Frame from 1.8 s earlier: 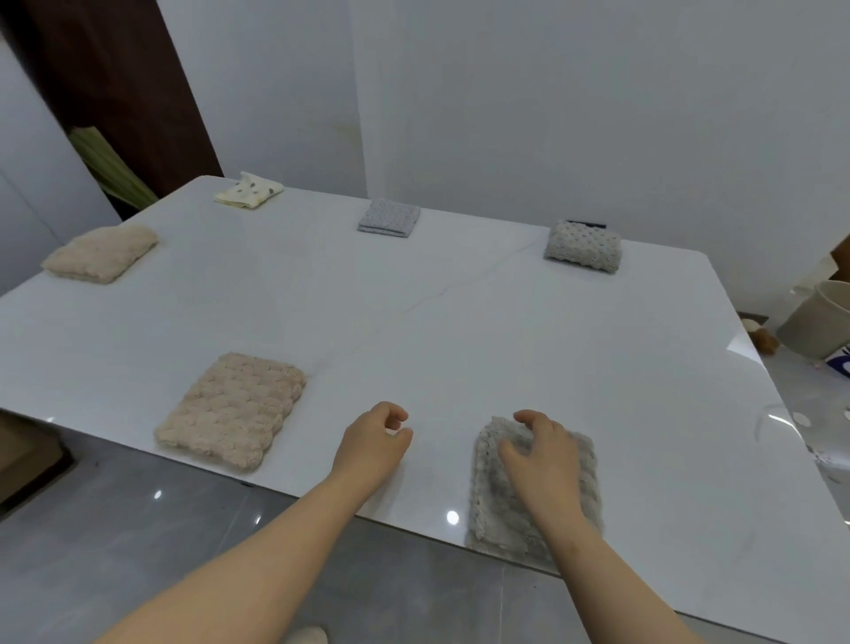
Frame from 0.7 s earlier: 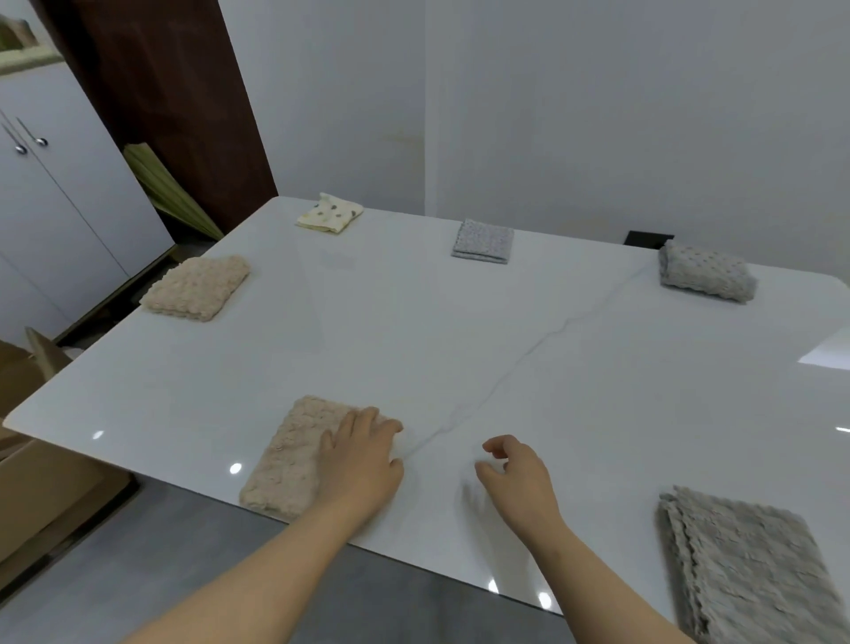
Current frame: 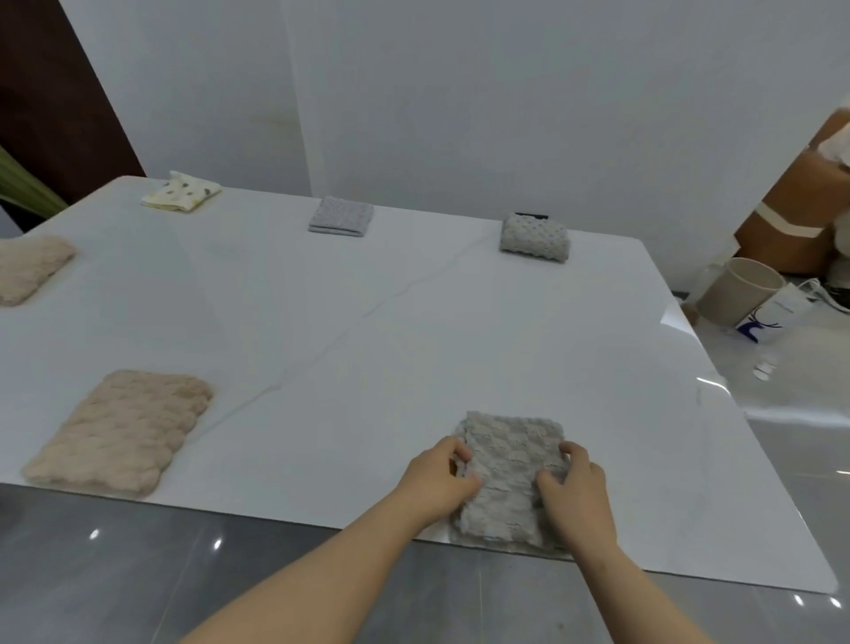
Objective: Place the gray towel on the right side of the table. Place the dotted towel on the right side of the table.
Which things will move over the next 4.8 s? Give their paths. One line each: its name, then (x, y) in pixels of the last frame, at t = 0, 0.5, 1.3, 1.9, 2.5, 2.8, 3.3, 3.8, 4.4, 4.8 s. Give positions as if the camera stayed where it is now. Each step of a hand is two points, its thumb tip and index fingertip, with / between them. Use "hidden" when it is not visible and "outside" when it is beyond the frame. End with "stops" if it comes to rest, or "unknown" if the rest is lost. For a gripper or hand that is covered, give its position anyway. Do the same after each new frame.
gray quilted towel: (511, 478) (490, 482) hidden hidden hidden hidden hidden hidden hidden (467, 426)
left hand: (481, 474)/(476, 458) (426, 446)/(424, 433) (62, 344)/(70, 342) outside outside outside (25, 133)/(28, 134) (133, 124)/(137, 126) (247, 136)/(256, 142) (292, 149)/(301, 156)
right hand: (543, 472)/(558, 442) (519, 442)/(538, 419) (134, 351)/(123, 355) outside outside outside (44, 142)/(51, 145) (146, 138)/(148, 139) (246, 150)/(259, 158) (279, 159)/(291, 167)

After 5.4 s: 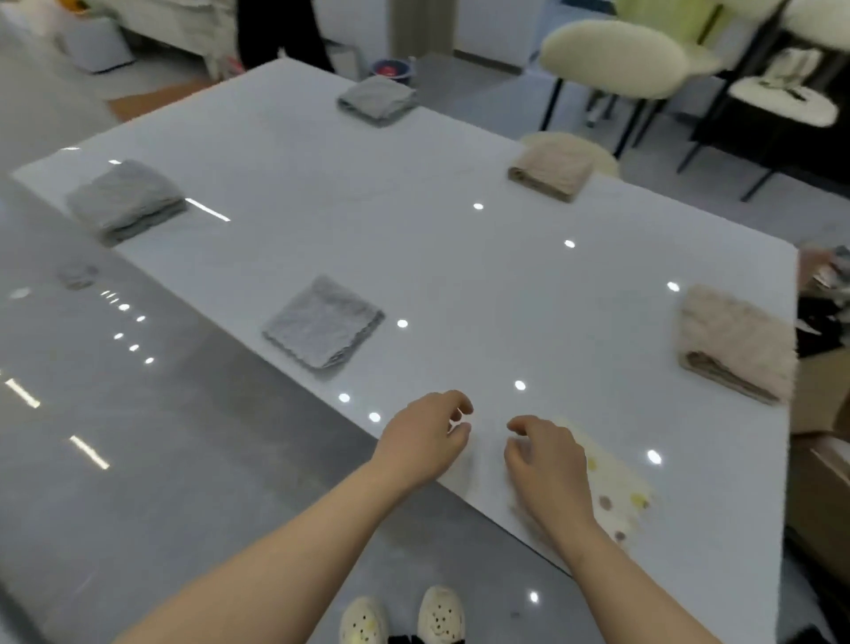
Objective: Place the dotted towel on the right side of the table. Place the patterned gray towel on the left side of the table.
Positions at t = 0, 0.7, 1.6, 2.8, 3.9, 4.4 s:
cream dotted towel: (598, 489) (554, 491) (425, 406) (430, 400) stops
thin patterned gray towel: (323, 324) (323, 324) (323, 324) (320, 317) (305, 317) (228, 262)
left hand: (468, 413)/(472, 399) (536, 462)/(535, 423) (400, 377)/(409, 365) (360, 315)/(370, 306) (275, 295)/(267, 288) (205, 242)/(200, 240)
right hand: (516, 433)/(507, 414) (590, 481)/(599, 448) (462, 419)/(472, 396) (436, 367)/(435, 354) (313, 325)/(348, 310) (233, 261)/(264, 249)

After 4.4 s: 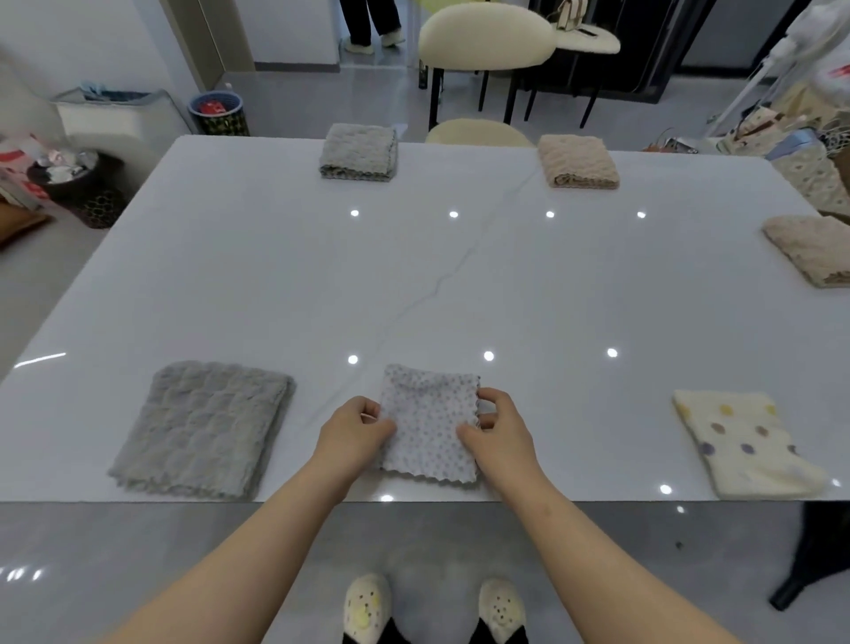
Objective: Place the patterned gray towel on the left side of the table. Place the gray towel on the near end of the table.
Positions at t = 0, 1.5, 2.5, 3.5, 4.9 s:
thin patterned gray towel: (429, 424) (312, 443) (317, 448) stops
gray quilted towel: (203, 429) (203, 429) (226, 415) (226, 373) (173, 335)
left hand: (390, 419)/(390, 420) (259, 428)/(249, 443) (158, 362)/(167, 367) (128, 310)/(137, 302) (80, 246)/(78, 242)
right hand: (462, 421)/(470, 385) (328, 441)/(368, 395) (224, 391)/(242, 369) (162, 338)/(185, 339) (51, 295)/(82, 298)

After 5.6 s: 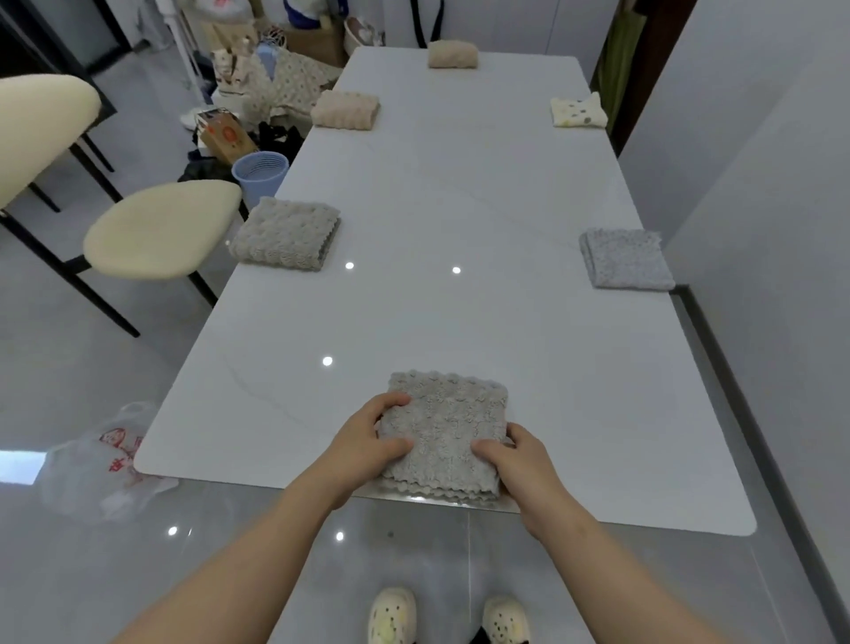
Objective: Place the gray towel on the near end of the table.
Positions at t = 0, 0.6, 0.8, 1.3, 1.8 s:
gray quilted towel: (445, 434) (436, 442) (436, 443) (437, 443) (427, 438)
left hand: (411, 436)/(414, 396) (398, 451)/(403, 404) (396, 454)/(403, 405) (388, 447)/(400, 400) (367, 436)/(383, 389)
right hand: (471, 442)/(473, 425) (467, 453)/(485, 438) (471, 452)/(492, 437) (474, 450)/(470, 413) (462, 447)/(461, 404)

